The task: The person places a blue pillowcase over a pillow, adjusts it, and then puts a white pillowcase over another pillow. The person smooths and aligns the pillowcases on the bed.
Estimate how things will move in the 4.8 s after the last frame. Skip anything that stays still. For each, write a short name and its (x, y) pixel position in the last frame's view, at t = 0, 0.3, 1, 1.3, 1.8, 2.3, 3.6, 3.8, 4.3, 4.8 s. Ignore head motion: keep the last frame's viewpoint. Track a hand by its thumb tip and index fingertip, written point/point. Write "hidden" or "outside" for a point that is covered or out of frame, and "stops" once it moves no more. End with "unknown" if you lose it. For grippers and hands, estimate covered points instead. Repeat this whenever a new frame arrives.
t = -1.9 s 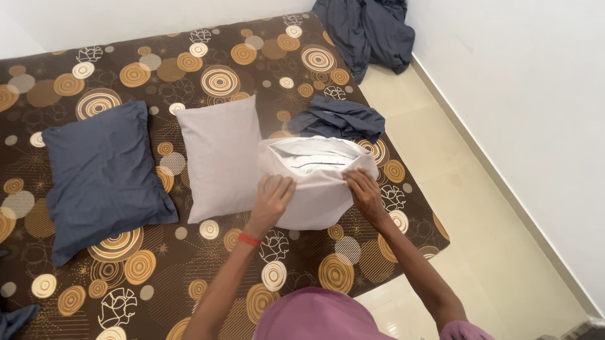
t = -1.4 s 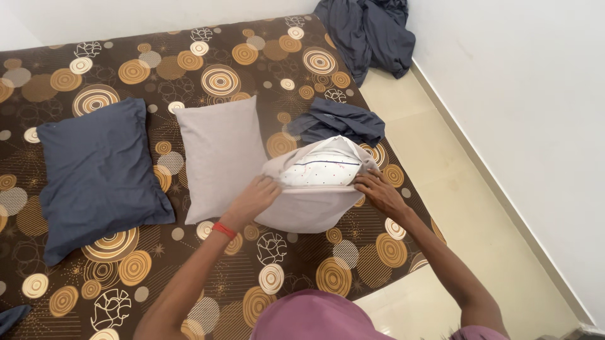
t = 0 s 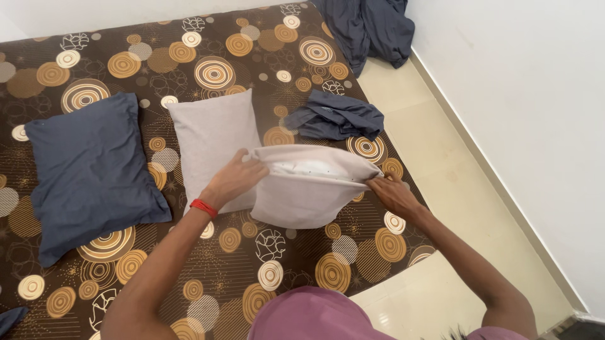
left hand: (255, 173)/(261, 172) (254, 172)/(260, 169) (254, 184)/(265, 179) (243, 164)/(250, 166) (269, 160)/(268, 147) (265, 163)/(280, 147) (273, 172)/(269, 164) (255, 176)/(261, 166) (243, 161)/(253, 155) (243, 158)/(249, 152)
right hand: (373, 187)/(366, 183) (368, 186)/(367, 184) (363, 197)/(362, 193) (358, 183)/(352, 163) (356, 181)/(349, 172) (340, 174)/(342, 155) (345, 178)/(346, 169) (356, 179)/(355, 173) (360, 177)/(354, 169) (364, 167)/(358, 161)

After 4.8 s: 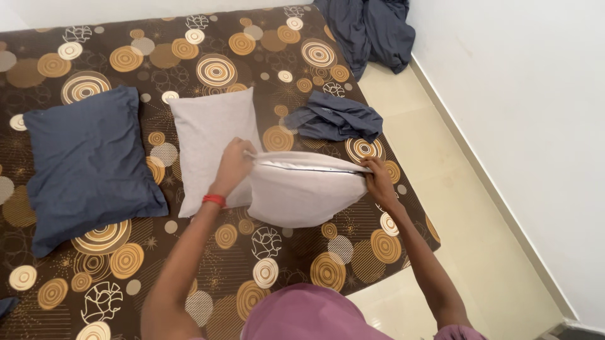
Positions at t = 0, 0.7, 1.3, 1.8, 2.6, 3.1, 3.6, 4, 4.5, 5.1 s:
left hand: (247, 158)/(253, 153) (272, 170)/(269, 155) (268, 168)/(272, 162) (270, 175)/(278, 170) (281, 167)/(278, 152) (267, 168)/(277, 153) (262, 170)/(267, 163) (273, 170)/(280, 162) (270, 177)/(278, 172) (269, 182)/(273, 178)
right hand: (365, 173)/(359, 167) (361, 172)/(363, 171) (332, 166)/(337, 147) (322, 153)/(319, 148) (318, 151)/(313, 134) (353, 177)/(343, 165) (340, 176)/(347, 167) (347, 175)/(348, 167) (364, 181)/(358, 168) (373, 194)/(364, 180)

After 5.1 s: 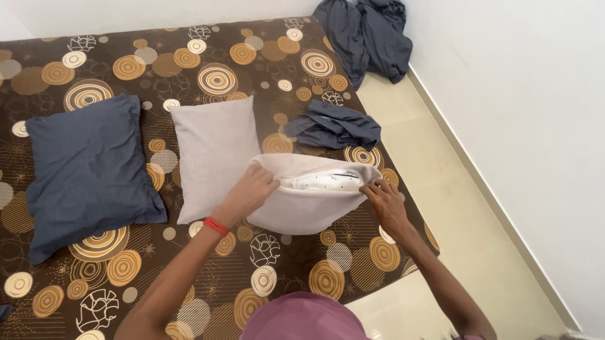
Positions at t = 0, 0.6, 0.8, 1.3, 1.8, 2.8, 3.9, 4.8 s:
pillow in light grey pillowcase: (307, 195) (308, 197) (304, 202) (308, 195) (307, 182) (307, 182) (305, 188) (305, 187)
left hand: (268, 190)/(273, 185) (324, 166)/(341, 149) (323, 184)/(325, 178) (319, 174)/(321, 172) (335, 161)/(345, 138) (320, 195)/(328, 175) (293, 164)/(298, 158) (296, 164)/(312, 148)
right hand: (370, 202)/(362, 189) (364, 203)/(359, 197) (370, 208)/(357, 195) (363, 188)/(357, 178) (357, 183)/(353, 179) (347, 193)/(345, 173) (354, 193)/(348, 182) (346, 187)/(341, 179)

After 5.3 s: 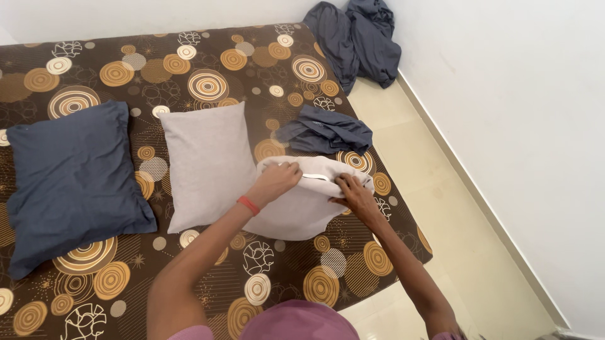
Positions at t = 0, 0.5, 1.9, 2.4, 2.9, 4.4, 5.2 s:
pillow in light grey pillowcase: (302, 199) (299, 203) (302, 210) (303, 211) (302, 211) (294, 206) (296, 213)
left hand: (289, 178)/(291, 175) (290, 185)/(293, 183) (283, 187)/(279, 183) (279, 194)/(274, 190) (268, 192)/(266, 193) (256, 180)/(258, 175) (274, 226)/(284, 180)
right hand: (336, 199)/(335, 181) (342, 194)/(336, 188) (342, 194)/(345, 190) (337, 188)/(340, 189) (345, 189)/(343, 190) (340, 184)/(337, 179) (325, 221)/(322, 203)

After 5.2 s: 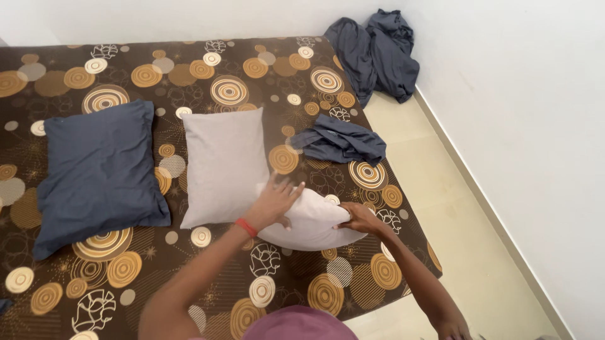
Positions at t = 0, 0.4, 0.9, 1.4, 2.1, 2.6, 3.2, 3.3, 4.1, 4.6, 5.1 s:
pillow in light grey pillowcase: (308, 219) (303, 224) (311, 245) (308, 241) (311, 235) (310, 239) (309, 238) (308, 229) (309, 230) (305, 224) (314, 218)
dark blue empty pillowcase: (341, 141) (341, 141) (341, 141) (341, 141) (341, 141) (341, 141) (341, 141) (341, 141) (343, 137) (340, 127) (322, 105)
left hand: (286, 229)/(299, 185) (297, 198)/(292, 182) (292, 185)/(285, 179) (295, 176)/(286, 171) (274, 163)/(273, 168) (273, 168)/(272, 177) (271, 166)/(270, 170) (271, 165)/(270, 170) (270, 168)/(270, 173) (270, 167)/(263, 164) (312, 114)/(291, 94)
right hand: (336, 229)/(335, 212) (347, 201)/(346, 186) (336, 184)/(341, 181) (328, 173)/(335, 169) (343, 174)/(342, 184) (344, 172)/(341, 180) (338, 164)/(342, 162) (337, 155)/(340, 150) (324, 148)/(326, 144) (332, 128)/(333, 128) (327, 85)/(325, 86)

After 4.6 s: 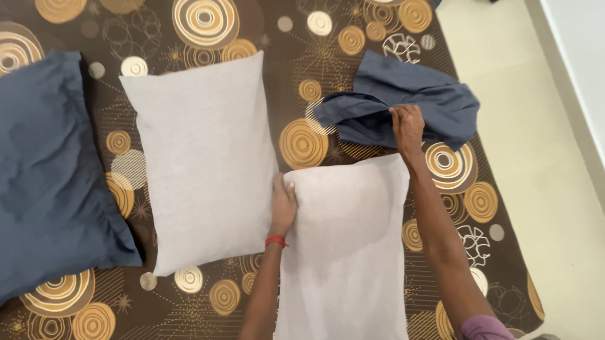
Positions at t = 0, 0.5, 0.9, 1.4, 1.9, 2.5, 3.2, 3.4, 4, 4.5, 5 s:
pillow in light grey pillowcase: (343, 253) (358, 252) stops
dark blue empty pillowcase: (405, 102) (393, 120) (384, 187) (249, 338) outside outside outside outside outside outside outside
left hand: (291, 182)/(280, 172) (376, 153)/(331, 108) (284, 229)/(315, 194) unknown
right hand: (392, 110)/(393, 109) (425, 102)/(418, 99) outside (354, 305)/(352, 236) (604, 331)/outside unknown

